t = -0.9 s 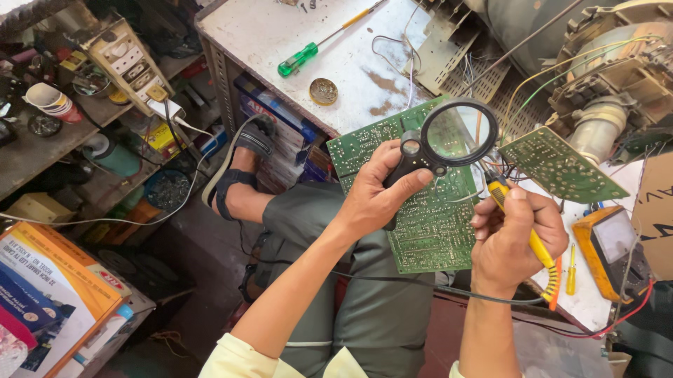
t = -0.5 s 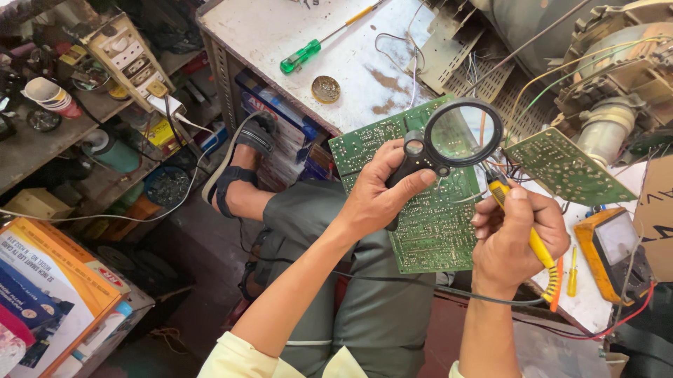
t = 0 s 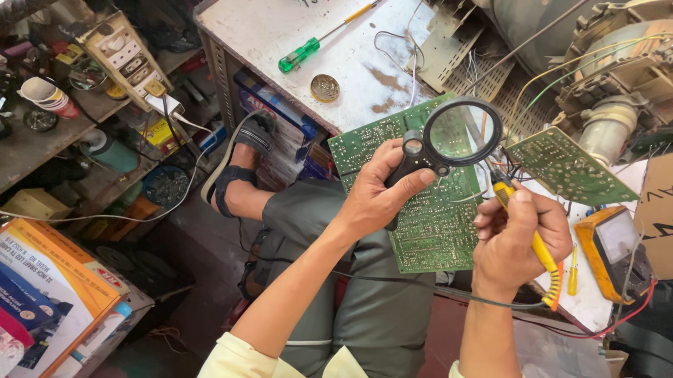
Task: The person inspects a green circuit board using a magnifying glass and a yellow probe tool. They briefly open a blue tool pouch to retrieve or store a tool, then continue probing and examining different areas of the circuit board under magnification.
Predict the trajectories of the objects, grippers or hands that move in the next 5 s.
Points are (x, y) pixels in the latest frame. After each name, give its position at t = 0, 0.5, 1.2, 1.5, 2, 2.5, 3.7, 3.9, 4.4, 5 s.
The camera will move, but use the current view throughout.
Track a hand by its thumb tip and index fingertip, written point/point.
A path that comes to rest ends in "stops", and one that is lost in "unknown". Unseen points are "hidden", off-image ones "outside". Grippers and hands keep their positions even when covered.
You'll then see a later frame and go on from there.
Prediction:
black magnifying glass: (445, 143) (441, 145) (438, 145) (438, 145) (438, 147) (435, 148) (408, 196) (405, 206) (403, 211) (401, 213)
yellow-handled soldering iron: (511, 205) (502, 204) (495, 202) (495, 200) (496, 201) (497, 201) (513, 259) (511, 271) (516, 287) (520, 292)
left hand: (430, 179)/(431, 166) (426, 180)/(428, 166) (425, 179)/(427, 163) (425, 180)/(426, 164) (425, 181)/(426, 165) (422, 183)/(424, 167) (400, 228)/(404, 208) (397, 237)/(402, 218) (394, 239)/(400, 224) (393, 243)/(400, 229)
right hand: (525, 194)/(514, 196) (513, 191)/(504, 193) (510, 192)/(499, 192) (506, 190)/(498, 190) (506, 190)/(498, 189) (509, 192)/(499, 189) (534, 267)/(522, 264) (532, 281)/(521, 279) (537, 300)/(526, 296) (540, 306)/(528, 303)

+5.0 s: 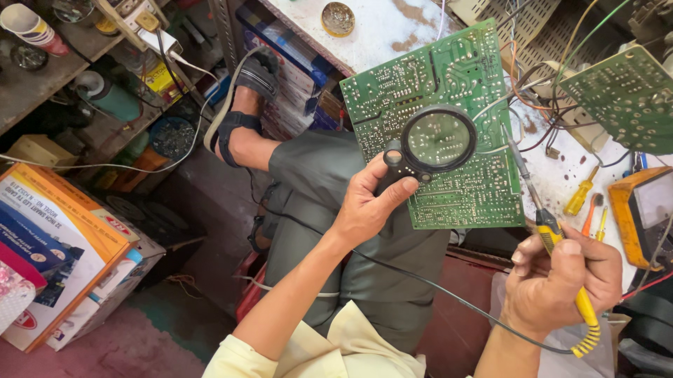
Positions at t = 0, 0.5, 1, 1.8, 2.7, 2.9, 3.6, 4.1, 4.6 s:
black magnifying glass: (425, 151) (433, 159) (430, 158) (433, 158) (452, 166) (454, 167) (457, 170) (464, 174) (352, 170)
yellow-handled soldering iron: (551, 235) (560, 244) (545, 244) (567, 273) (598, 291) (579, 285) (566, 277) (567, 279) (489, 275)
left hand: (415, 183)/(422, 170) (422, 192)/(427, 172) (420, 191)/(427, 168) (423, 194)/(429, 172) (440, 200)/(444, 184) (442, 201)/(446, 185) (443, 205)/(445, 193) (447, 211)/(447, 196) (353, 195)/(359, 192)
right hand: (574, 249)/(559, 246) (583, 259)/(570, 255) (567, 255)/(554, 253) (588, 288)/(580, 279) (623, 308)/(605, 299) (605, 301)/(590, 296) (588, 293)/(575, 288) (588, 296)/(577, 292) (493, 281)/(504, 271)

